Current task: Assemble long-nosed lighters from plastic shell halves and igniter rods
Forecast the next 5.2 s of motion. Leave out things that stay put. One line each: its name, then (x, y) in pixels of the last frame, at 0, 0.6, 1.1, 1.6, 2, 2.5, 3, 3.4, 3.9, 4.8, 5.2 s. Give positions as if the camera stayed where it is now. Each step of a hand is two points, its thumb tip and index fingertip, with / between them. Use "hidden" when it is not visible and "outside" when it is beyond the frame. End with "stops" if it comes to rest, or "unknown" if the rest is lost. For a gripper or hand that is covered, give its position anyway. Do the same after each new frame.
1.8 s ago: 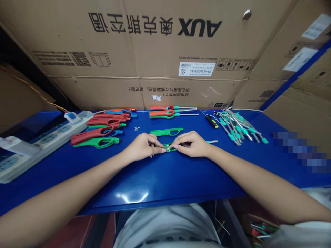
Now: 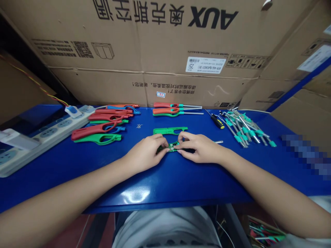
green shell cover half: (170, 130) (170, 130) (170, 130) (170, 130) (170, 130) (170, 130) (176, 131) (174, 136) (173, 144) (174, 145) (175, 141)
left hand: (167, 149)/(168, 150) (171, 154)/(180, 150) (171, 152)/(181, 150) (170, 151)/(179, 149) (170, 151)/(180, 150) (170, 151)/(178, 149) (167, 138)/(170, 129) (167, 142)/(172, 134) (167, 149)/(170, 144) (164, 151)/(168, 144) (171, 147)/(169, 145)
right hand: (180, 152)/(174, 151) (187, 150)/(185, 147) (187, 149)/(186, 149) (191, 146)/(187, 147) (190, 146)/(187, 146) (190, 135)/(182, 133) (189, 134)/(190, 133) (184, 136)/(181, 131) (183, 149)/(178, 141) (183, 150)/(179, 142) (183, 145)/(182, 142)

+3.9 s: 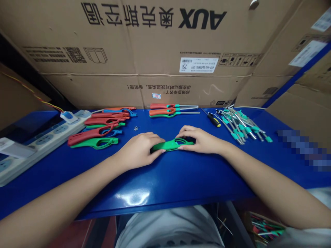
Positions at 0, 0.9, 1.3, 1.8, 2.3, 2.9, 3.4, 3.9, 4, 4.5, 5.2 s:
green lighter body with metal igniter rod: (172, 148) (171, 148) (172, 143) (172, 138) (169, 142) (171, 140) (171, 141) (172, 144) (171, 144) (170, 145) (167, 142)
green shell cover half: (170, 145) (171, 145) (171, 142) (172, 135) (169, 140) (170, 139) (170, 139) (171, 143) (171, 143) (170, 143) (167, 141)
left hand: (165, 150)/(167, 145) (162, 152)/(165, 145) (168, 148)/(166, 146) (164, 142)/(163, 136) (167, 147)/(164, 140) (167, 147)/(164, 142) (167, 146)/(168, 141) (167, 148)/(168, 145) (167, 148)/(167, 144) (167, 148)/(167, 145) (164, 145)/(165, 142)
right hand: (180, 149)/(175, 142) (181, 150)/(176, 142) (180, 145)/(179, 142) (184, 138)/(187, 137) (182, 145)/(180, 139) (184, 140)/(183, 137) (179, 141)/(180, 138) (181, 143)/(185, 143) (181, 143)/(184, 143) (179, 143)/(181, 143) (181, 144)/(177, 131)

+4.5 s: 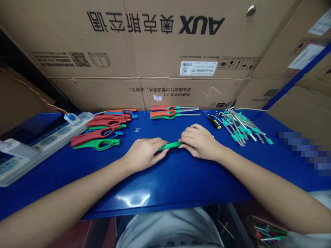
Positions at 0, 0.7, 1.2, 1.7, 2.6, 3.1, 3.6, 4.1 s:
green lighter body with metal igniter rod: (171, 146) (168, 144) (165, 139) (166, 144) (169, 147) (170, 145) (171, 141) (172, 149)
green shell cover half: (170, 145) (168, 142) (165, 138) (166, 143) (169, 146) (170, 144) (171, 140) (172, 148)
black and yellow screwdriver: (214, 121) (214, 121) (214, 121) (214, 121) (214, 121) (214, 121) (212, 120) (204, 110)
left hand: (167, 149)/(168, 147) (164, 147)/(165, 143) (162, 143)/(162, 140) (167, 147)/(167, 149) (168, 151)/(168, 146) (170, 151)/(171, 142) (163, 147)/(166, 140) (154, 154)/(162, 150)
right hand: (179, 145)/(181, 145) (181, 145)/(177, 133) (188, 137)/(187, 134) (184, 142)/(182, 140) (183, 143)/(180, 143) (182, 143)/(184, 142) (201, 127)/(206, 119) (198, 110)/(198, 107)

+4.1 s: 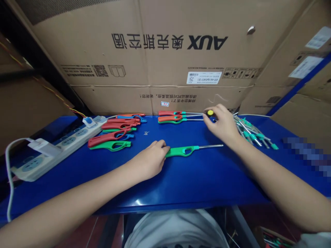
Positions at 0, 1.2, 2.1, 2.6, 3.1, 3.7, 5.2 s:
green lighter body with metal igniter rod: (179, 152) (187, 156) stops
green shell cover half: (179, 150) (187, 154) stops
black and yellow screwdriver: (210, 115) (196, 123) (196, 127) (197, 131) (192, 135) (188, 132) (188, 129)
small metal screw: hidden (172, 136) (175, 147) (178, 156) (179, 162) (180, 159) (178, 152)
left hand: (163, 156)/(170, 153) (181, 162)/(183, 150) (179, 150)/(178, 151) (182, 158)/(179, 161) (184, 165)/(179, 168) (184, 163)/(181, 163) (179, 160)/(181, 149)
right hand: (204, 115)/(204, 113) (206, 109)/(201, 119) (202, 111)/(197, 124) (200, 118)/(197, 128) (185, 134)/(184, 116) (187, 130)/(182, 113) (184, 135)/(187, 112)

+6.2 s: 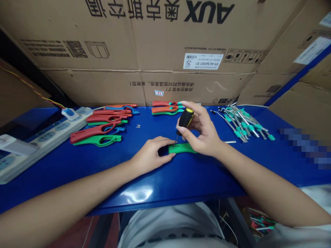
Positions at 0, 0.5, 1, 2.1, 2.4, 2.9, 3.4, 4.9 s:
black and yellow screwdriver: (184, 123) (183, 124) (178, 123) (182, 127) (187, 135) (182, 127) stops
left hand: (174, 154)/(178, 145) (174, 154)/(178, 145) (174, 154)/(177, 147) (180, 161)/(182, 152) (179, 161)/(182, 151) (177, 160)/(183, 150) (178, 161)/(184, 151) (180, 164)/(185, 152)
right hand: (179, 131)/(181, 103) (179, 134)/(180, 105) (176, 133)/(174, 103) (189, 121)/(173, 114) (184, 131)/(177, 121) (189, 119)/(172, 109) (179, 128)/(176, 115) (181, 125)/(173, 114)

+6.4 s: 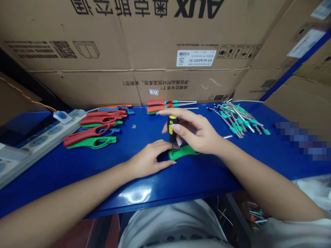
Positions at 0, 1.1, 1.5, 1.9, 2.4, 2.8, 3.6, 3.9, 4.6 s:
green lighter body with metal igniter rod: (184, 152) (183, 152) (182, 153) (183, 153) (183, 151) (181, 145) (166, 124) (164, 118) (165, 116)
green shell cover half: (184, 150) (183, 151) (182, 151) (183, 151) (183, 150) (182, 144) (166, 123) (164, 118) (165, 115)
black and yellow screwdriver: (173, 130) (174, 133) (174, 137) (178, 136) (177, 130) (199, 114) (212, 114) stops
left hand: (175, 163)/(180, 150) (176, 163)/(179, 151) (176, 163)/(177, 152) (176, 162)/(179, 150) (177, 160)/(178, 153) (168, 154)/(174, 146) (160, 126)/(162, 121) (159, 121)/(160, 117) (160, 119)/(162, 116)
right hand: (173, 127)/(160, 114) (176, 133)/(160, 119) (175, 136)/(159, 123) (170, 144)/(164, 130) (177, 128)/(161, 118) (191, 103)/(198, 107) (210, 116)/(211, 112) (208, 119)/(208, 113) (208, 116)/(207, 113)

